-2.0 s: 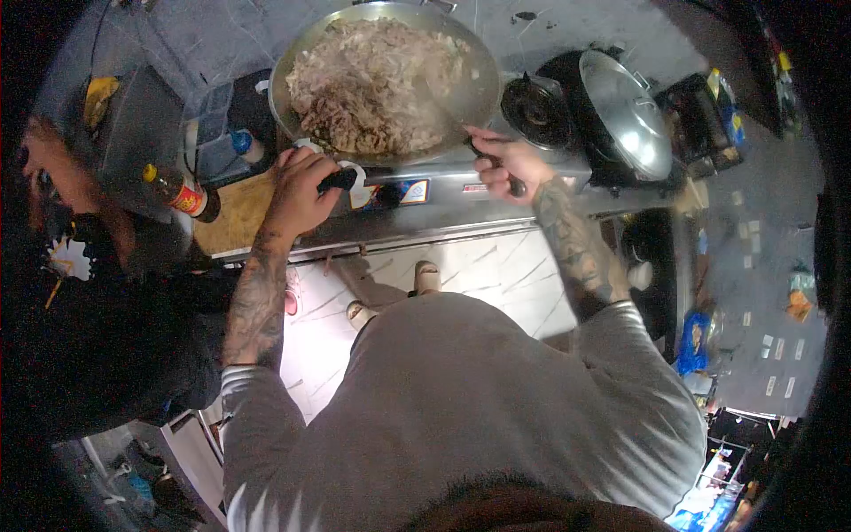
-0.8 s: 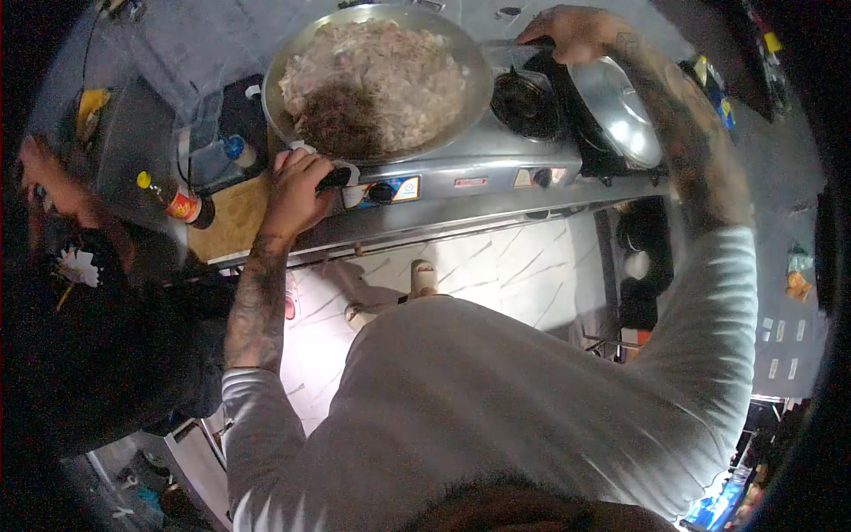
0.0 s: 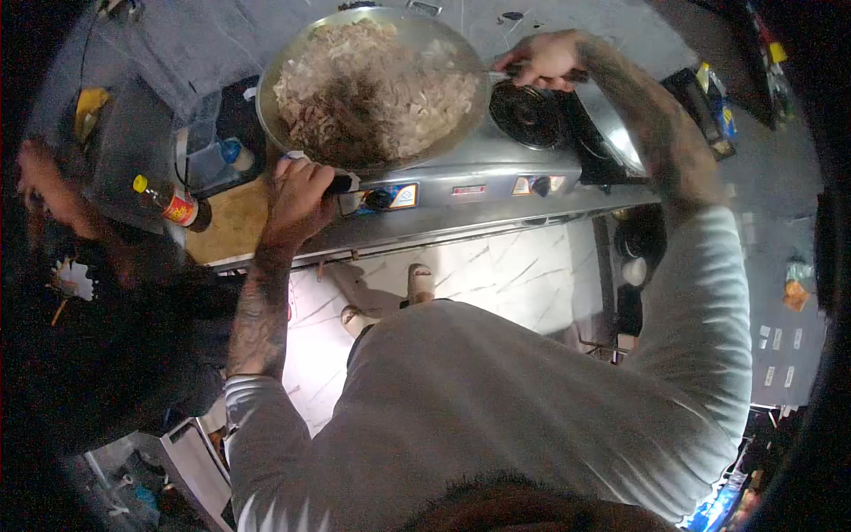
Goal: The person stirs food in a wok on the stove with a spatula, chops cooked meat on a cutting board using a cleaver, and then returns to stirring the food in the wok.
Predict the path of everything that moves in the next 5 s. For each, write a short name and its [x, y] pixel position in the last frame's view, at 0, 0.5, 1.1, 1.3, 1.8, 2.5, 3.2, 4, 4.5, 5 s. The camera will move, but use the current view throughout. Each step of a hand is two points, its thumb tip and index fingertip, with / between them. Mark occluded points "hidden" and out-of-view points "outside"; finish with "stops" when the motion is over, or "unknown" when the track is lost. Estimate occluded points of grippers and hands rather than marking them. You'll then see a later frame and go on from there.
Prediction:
metal spatula with black handle: [479, 70] [488, 53] [470, 95] [474, 100] [495, 40] [449, 47] [476, 45] [453, 52] [464, 59] [455, 72]
blue and white cloth pot holder: [332, 181] [323, 184] [319, 176] [320, 171] [319, 168] [311, 169] stops
left hand: [335, 196]/[332, 179] [319, 200]/[319, 176] [323, 193]/[319, 171] [328, 186]/[320, 166] [324, 185]/[321, 162] [317, 185]/[310, 163] [311, 190]/[310, 166] [314, 188]/[309, 166] [309, 189]/[307, 167] [307, 191]/[304, 167]
right hand: [525, 86]/[506, 73] [550, 49]/[515, 39] [514, 123]/[497, 110] [514, 134]/[500, 116] [542, 59]/[518, 41] [514, 57]/[480, 45] [545, 44]/[508, 34] [534, 55]/[487, 48] [537, 70]/[495, 56] [541, 84]/[499, 72]

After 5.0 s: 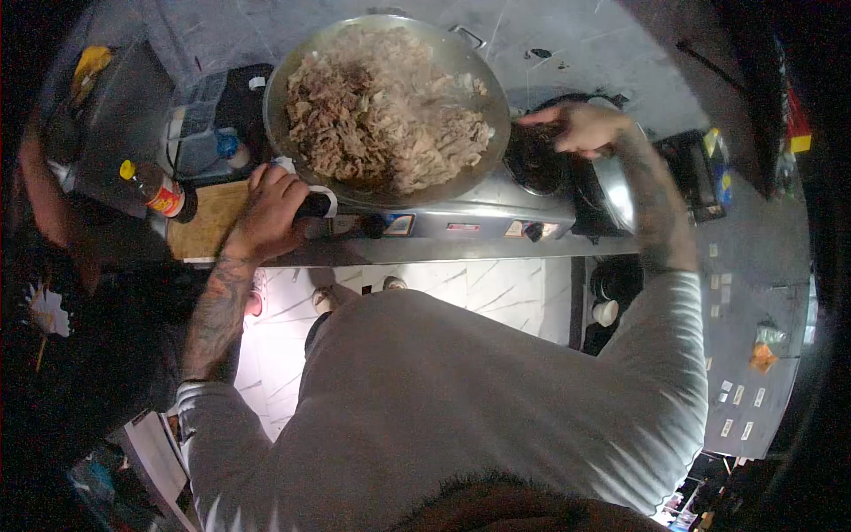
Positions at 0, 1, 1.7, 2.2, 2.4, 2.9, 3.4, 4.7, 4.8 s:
metal spatula with black handle: [485, 117] [498, 88] [493, 90] [473, 88] [506, 92] [474, 108] [509, 80] [474, 126] [466, 128]
right hand: [571, 152]/[530, 126] [575, 110]/[539, 88] [566, 127]/[539, 103] [533, 101]/[511, 82] [572, 111]/[529, 92] [515, 126]/[497, 111] [568, 98]/[556, 88] [550, 183]/[542, 166] [540, 177]/[531, 158]

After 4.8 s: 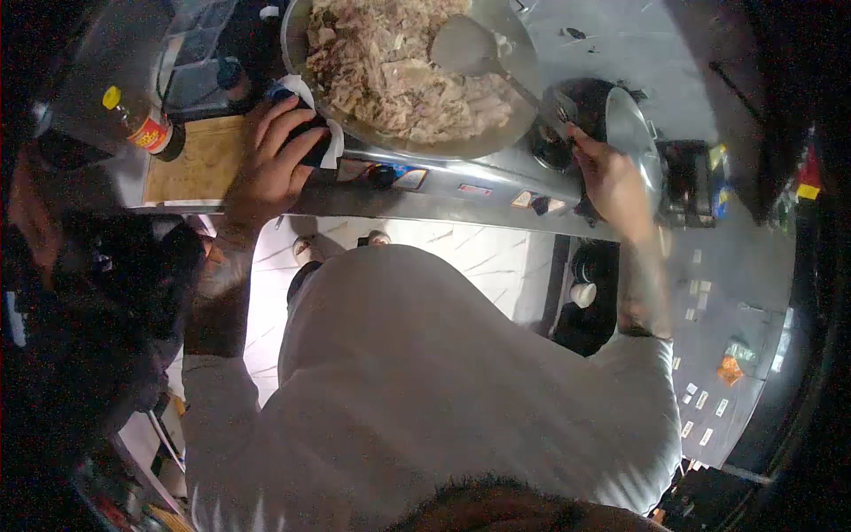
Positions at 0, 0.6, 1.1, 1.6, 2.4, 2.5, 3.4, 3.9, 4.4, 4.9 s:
metal spatula with black handle: [516, 88] [473, 138] [498, 161] [509, 160] [629, 328] [633, 340] [649, 329] [653, 317] [660, 313] [673, 295]
blue and white cloth pot holder: [310, 126] [312, 128] [307, 118] [203, 158] [509, 278] [522, 284] [657, 274] [662, 275] [656, 266] [657, 266]
piece of cooked meat: hidden [397, 107] [426, 109] [461, 79] [643, 287] [647, 305] [660, 313] [660, 302] stops
left hand: [307, 161]/[318, 130] [308, 162]/[323, 129] [304, 151]/[317, 121] [161, 153]/[201, 120] [513, 262]/[528, 265] [528, 268]/[538, 273] [665, 273]/[660, 265] [658, 282]/[662, 279] [652, 272]/[655, 270] [668, 301]/[663, 302]
right hand: [584, 153]/[577, 133] [544, 190]/[531, 174] [560, 220]/[544, 205] [549, 241]/[543, 214] [618, 365]/[620, 350] [622, 372]/[623, 359] [641, 345]/[641, 342] [647, 329]/[647, 328] [652, 323]/[655, 323] [662, 301]/[661, 302]

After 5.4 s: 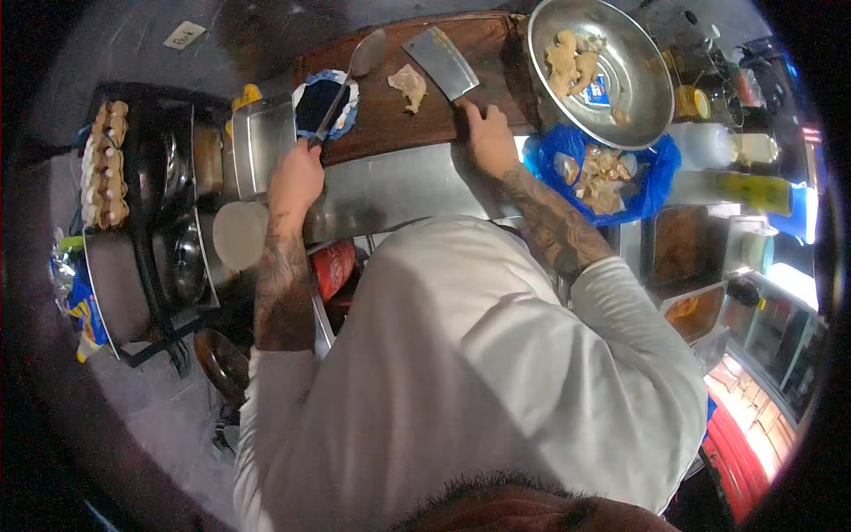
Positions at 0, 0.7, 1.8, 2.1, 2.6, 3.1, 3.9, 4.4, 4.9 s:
metal spatula with black handle: [340, 96] [346, 102] [340, 122] [337, 120] [337, 118] [336, 119] [337, 121] [336, 125] [329, 133]
cleaver with wooden handle: [447, 70] [444, 143] [447, 67] [445, 76] [435, 89] [444, 63] [431, 72] [432, 89] [434, 61]
left hand: [318, 144]/[308, 143] [313, 143]/[304, 148] [310, 167]/[302, 172] [309, 165]/[300, 167] [309, 163]/[301, 167] [308, 159]/[301, 163] [309, 162]/[301, 170] [312, 166]/[304, 174] [303, 175]/[296, 180]
right hand: [482, 129]/[478, 111] [498, 198]/[491, 168] [465, 139]/[479, 136] [466, 138]/[479, 134] [461, 134]/[473, 133] [461, 129]/[475, 127] [453, 135]/[471, 130] [454, 137]/[472, 133] [456, 124]/[468, 111]

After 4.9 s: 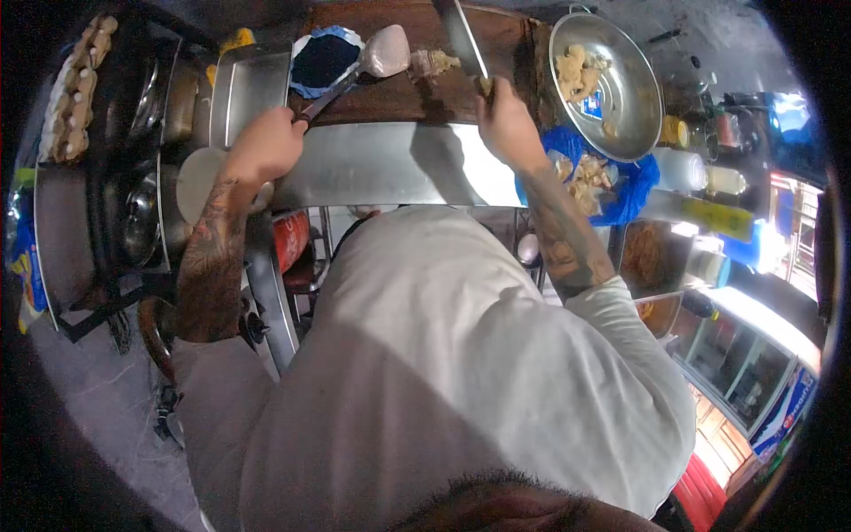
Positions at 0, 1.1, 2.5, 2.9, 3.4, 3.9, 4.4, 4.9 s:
metal spatula with black handle: [343, 84] [342, 92] [332, 106] [338, 85] [340, 87] [320, 80] [342, 92] [323, 76]
cleaver with wooden handle: [463, 40] [449, 63] [419, 81] [424, 71] [428, 76] [486, 67] [467, 63] [442, 78]
left hand: [305, 123]/[292, 129] [308, 130]/[296, 137] [303, 141]/[291, 150] [309, 114]/[297, 124] [310, 110]/[297, 122] [288, 111]/[273, 123] [300, 124]/[284, 134] [284, 106]/[270, 114]
right hand: [480, 103]/[492, 93] [464, 115]/[476, 111] [449, 131]/[458, 122] [448, 124]/[458, 118] [445, 127]/[461, 116] [490, 119]/[504, 121] [486, 109]/[499, 104] [468, 136]/[480, 128]

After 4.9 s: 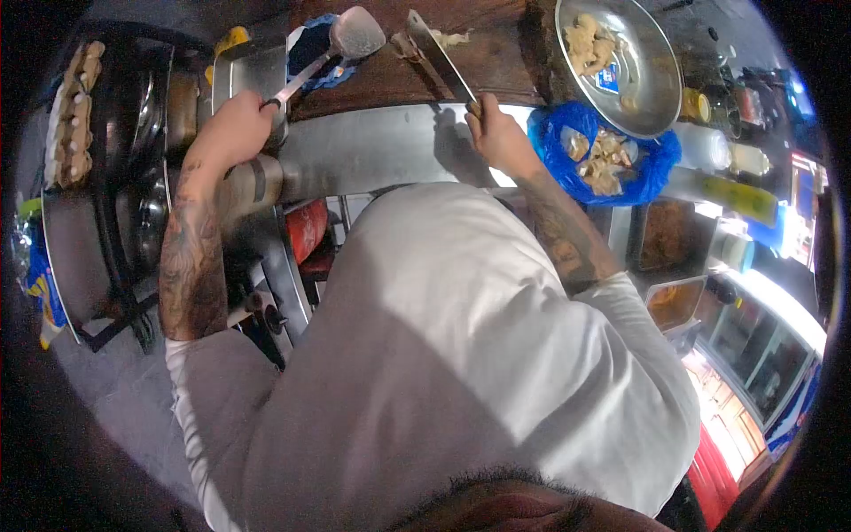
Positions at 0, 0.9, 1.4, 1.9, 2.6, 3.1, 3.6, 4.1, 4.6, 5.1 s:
metal spatula with black handle: [312, 69] [324, 75] [328, 68] [322, 66] [328, 79] [317, 84] [328, 81] [334, 80] [333, 42] [342, 64]
cleaver with wooden handle: [440, 57] [418, 54] [421, 45] [422, 51] [433, 36] [416, 52] [448, 35] [471, 48] [493, 62] [461, 44]
left hand: [274, 104]/[263, 113] [293, 103]/[278, 114] [297, 98]/[283, 105] [285, 104]/[274, 113] [290, 112]/[275, 123] [288, 114]/[273, 129] [300, 113]/[287, 134] [303, 109]/[287, 128] [307, 76]/[294, 85] [301, 105]/[291, 111]
right hand: [472, 117]/[486, 108] [450, 105]/[465, 100] [445, 94]/[460, 90] [449, 108]/[465, 105] [449, 87]/[467, 77] [442, 99]/[457, 95] [465, 85]/[481, 78] [490, 103]/[505, 100] [502, 123]/[513, 118] [480, 97]/[494, 94]

